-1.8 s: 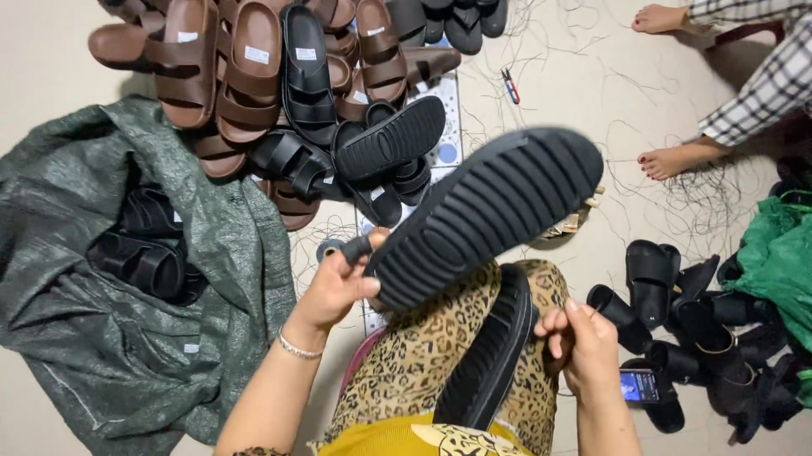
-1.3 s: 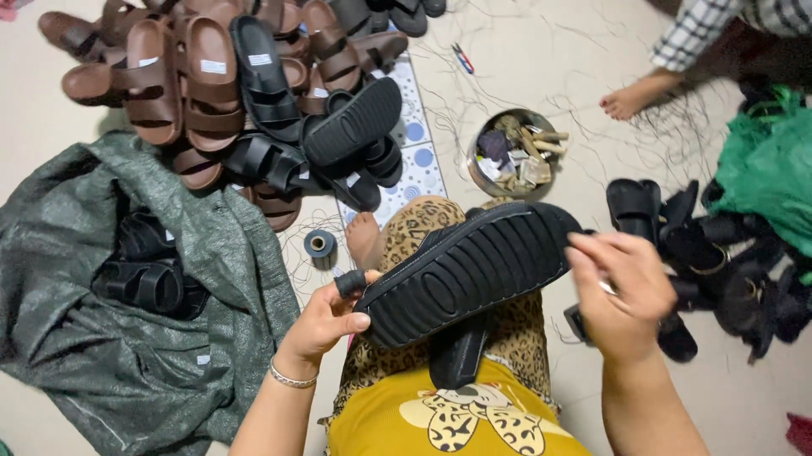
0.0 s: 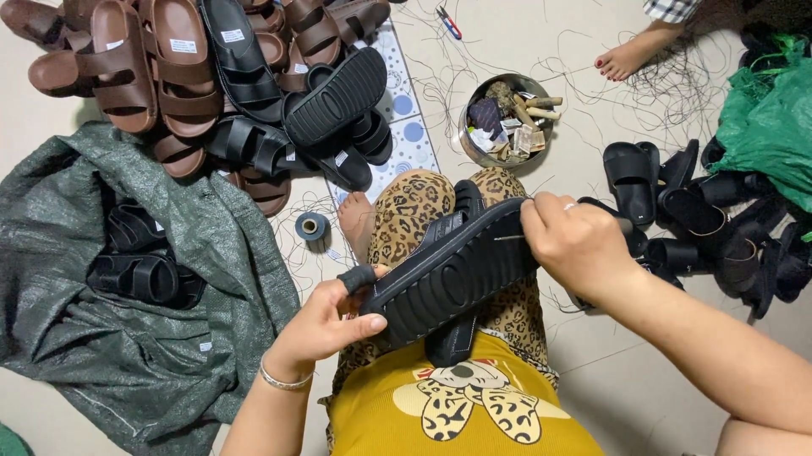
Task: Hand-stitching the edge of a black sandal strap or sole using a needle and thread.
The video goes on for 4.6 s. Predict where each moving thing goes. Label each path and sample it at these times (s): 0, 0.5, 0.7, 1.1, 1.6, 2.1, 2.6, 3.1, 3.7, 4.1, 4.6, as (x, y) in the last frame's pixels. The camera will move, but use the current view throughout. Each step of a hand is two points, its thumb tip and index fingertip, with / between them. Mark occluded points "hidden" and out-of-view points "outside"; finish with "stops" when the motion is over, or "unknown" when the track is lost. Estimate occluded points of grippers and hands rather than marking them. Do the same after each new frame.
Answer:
black slide sandal with white label: (454, 270) (452, 269) (461, 268) (460, 259) (258, 101) (318, 100) stops
black slide sandal with white stitching: (453, 332) (453, 332) (453, 332) (453, 332) (453, 332) (469, 271) (461, 245) (470, 266) (466, 251) stops
stitching awl: (527, 236) (547, 232) (526, 301) (575, 383) (531, 329) (502, 294) (482, 269) (496, 270) (515, 271) (518, 271) (482, 253)
thin grey sewing thread: hidden hidden hidden hidden (474, 258) (474, 258) (474, 258) (474, 258) (474, 258) (474, 258) (454, 254)
left hand: (387, 326)/(391, 273) (375, 317)/(376, 271) (381, 304)/(381, 261) (369, 303)/(377, 263) (266, 162)/(224, 134) (481, 300)/(452, 230) (469, 323)/(434, 260) (433, 316)/(429, 285) (466, 282)/(469, 204) (465, 283)/(472, 206) (469, 273)/(466, 208)
right hand: (538, 205)/(542, 216) (519, 220)/(526, 224) (498, 302)/(494, 306) (553, 407)/(549, 406) (597, 258)/(592, 254) (504, 241)/(509, 214) (455, 260)/(493, 217) (481, 290)/(496, 255) (505, 283)/(485, 263) (516, 279)/(486, 262) (482, 259)/(482, 245)

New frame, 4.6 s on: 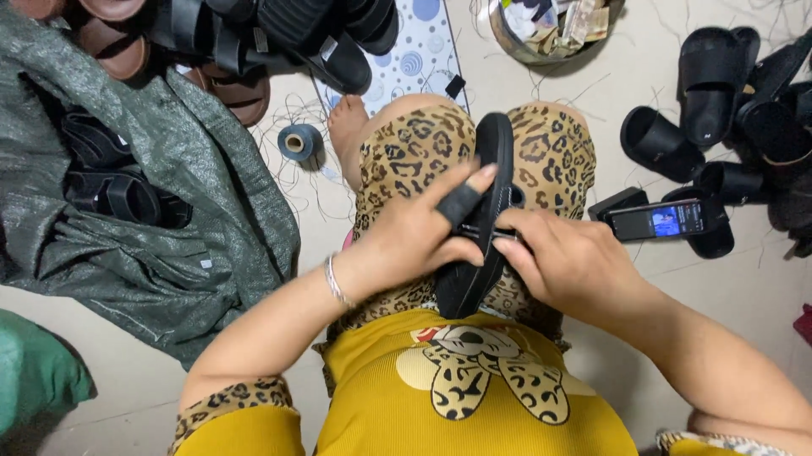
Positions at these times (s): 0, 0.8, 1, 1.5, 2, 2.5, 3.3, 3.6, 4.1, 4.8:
stitching awl: (505, 233) (626, 275) (569, 254) (526, 255) (514, 276) (628, 243) (684, 189) (555, 249) (559, 251) (520, 240)
thin grey sewing thread: (467, 233) (509, 240) (503, 239) (464, 230) (474, 235) (514, 244) (459, 208) (489, 221) (489, 221) (488, 231)
left hand: (485, 259)/(490, 169) (422, 201)/(410, 191) (507, 296)/(492, 303) (479, 289)/(466, 307) (482, 306)/(474, 312) (458, 261)/(492, 257) (297, 55)/(288, 57) (479, 253)/(493, 152) (493, 249)/(503, 163) (472, 241)/(481, 219)
right hand: (504, 242)/(506, 222) (612, 294)/(596, 234) (543, 256)/(542, 260) (518, 251)/(494, 242) (485, 269)/(474, 251) (610, 221)/(612, 193) (650, 191)/(668, 153) (549, 266)/(517, 238) (555, 275)/(520, 233) (514, 251)/(516, 219)

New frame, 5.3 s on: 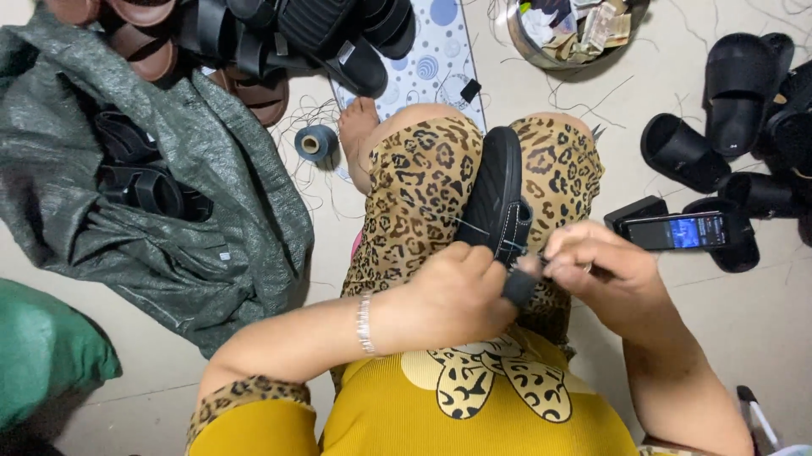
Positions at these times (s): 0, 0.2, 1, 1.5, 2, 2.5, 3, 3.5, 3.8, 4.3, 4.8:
stitching awl: (558, 263) (568, 263) (582, 268) (569, 259) (554, 248) (564, 250) (536, 236) (644, 262) (584, 251) (609, 256) (586, 267)
thin grey sewing thread: (501, 241) (503, 239) (510, 248) (473, 210) (482, 229) (482, 229) (481, 226) (482, 229) (508, 235) (534, 240) (520, 241)
left hand: (497, 295)/(492, 292) (520, 281)/(506, 281) (485, 223)/(515, 224) (405, 25)/(427, 54) (488, 251)/(506, 159) (489, 252)/(509, 167) (466, 217)/(456, 203) (461, 217)/(461, 192) (495, 270)/(492, 294) (527, 306)/(507, 302) (532, 322)/(515, 315)
right hand: (549, 271)/(544, 270) (572, 268)/(552, 278) (544, 262)/(545, 258) (592, 206)/(586, 252) (547, 266)/(528, 236) (569, 277)/(524, 234) (521, 248)/(518, 213) (635, 269)/(612, 231) (560, 252)/(560, 267) (596, 258)/(593, 287) (563, 271)/(535, 269)

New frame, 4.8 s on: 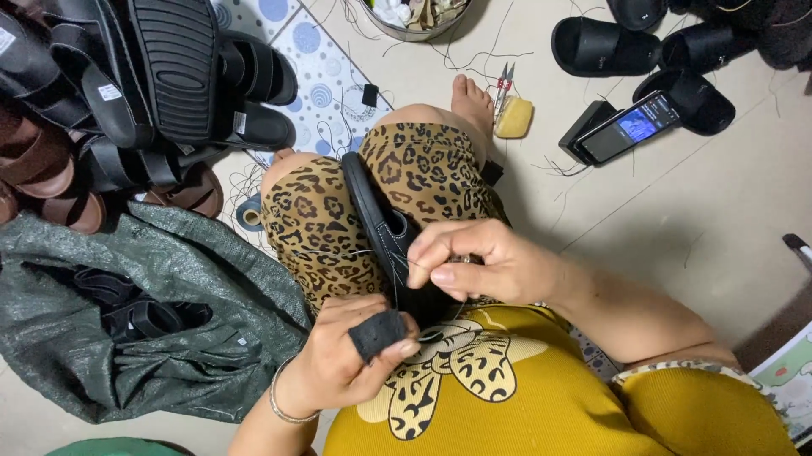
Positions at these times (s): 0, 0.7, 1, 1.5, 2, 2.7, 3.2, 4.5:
stitching awl: (459, 260) (491, 230) (442, 259) (539, 132) (454, 232) (399, 236) (417, 240) (447, 266)
thin grey sewing thread: (391, 263) (414, 262) (364, 254) (357, 243) (367, 256) (378, 251) (386, 247) (377, 253)
left hand: (414, 343)/(410, 336) (349, 278)/(382, 281) (250, 144)/(290, 118) (160, 176)/(169, 160) (389, 274)/(351, 185) (399, 262)/(356, 182) (377, 261)/(377, 243) unknown
right hand: (437, 275)/(415, 283) (448, 231)/(438, 222) (439, 298)/(429, 290) (524, 137)/(518, 83) (466, 250)/(413, 238) (402, 245)/(405, 222) (420, 250)/(405, 222) (453, 291)/(461, 289)

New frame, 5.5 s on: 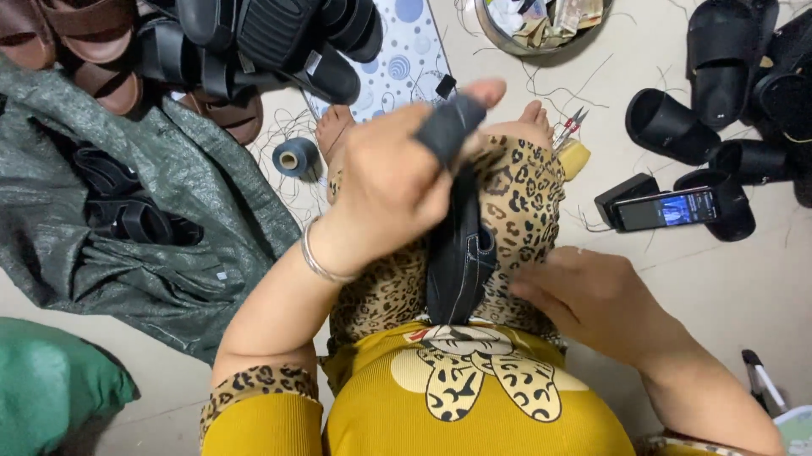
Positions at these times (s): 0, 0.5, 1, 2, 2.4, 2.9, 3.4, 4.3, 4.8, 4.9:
stitching awl: (598, 229) (645, 195) (527, 251) (484, 244) (500, 241) (645, 284) (615, 269) (566, 244) (575, 233) (577, 230)
thin grey sewing thread: (464, 260) (443, 232) (443, 247) (444, 244) (444, 243) (443, 239) (437, 237) (482, 247) (479, 259) (476, 266)
left hand: (473, 145)/(488, 113) (285, 68)/(286, 95) (452, 275)/(456, 177) (465, 266)/(459, 176) (408, 284)/(427, 269) (391, 227)/(396, 218) (391, 235)/(391, 210) (456, 320)/(430, 302) (455, 291)/(408, 303) (450, 296)/(404, 313)
right hand: (520, 293)/(511, 276) (604, 192)/(607, 161) (529, 270)/(488, 244) (490, 256)/(500, 243) (489, 257)/(489, 214) (631, 287)/(596, 236) (553, 275)/(541, 286) (526, 249)/(513, 198) (574, 208)/(557, 257) (555, 207)/(550, 261)

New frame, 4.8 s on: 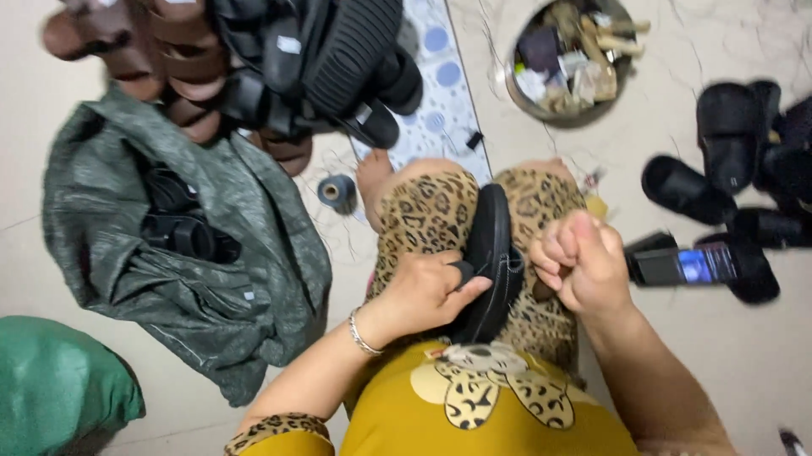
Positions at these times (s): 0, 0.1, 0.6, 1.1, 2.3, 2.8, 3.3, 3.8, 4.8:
black slide sandal with white stitching: (488, 263) (488, 265) (475, 246) (481, 252) (487, 246) (479, 252) (486, 253) stops
stitching awl: (595, 242) (597, 238) (576, 245) (556, 251) (531, 247) (686, 258) (556, 251) (519, 245) (583, 263)
thin grey sewing thread: (507, 262) (504, 268) (467, 247) (479, 256) (481, 241) (466, 257) (482, 256) (484, 255) (481, 236)
left hand: (484, 288)/(440, 299) (480, 293)/(435, 309) (418, 223)/(415, 180) (486, 281)/(493, 194) (441, 254)/(451, 256) (396, 217)/(404, 194) (493, 278)/(494, 194) (485, 269)/(476, 212) (423, 206)/(421, 178)
right hand: (594, 218)/(579, 264) (578, 216)/(572, 266) (582, 263)/(563, 233) (570, 272)/(519, 253) (524, 256)/(522, 234) (678, 245)/(650, 222) (572, 268)/(525, 249) (513, 253)/(518, 240) (562, 273)/(551, 258)

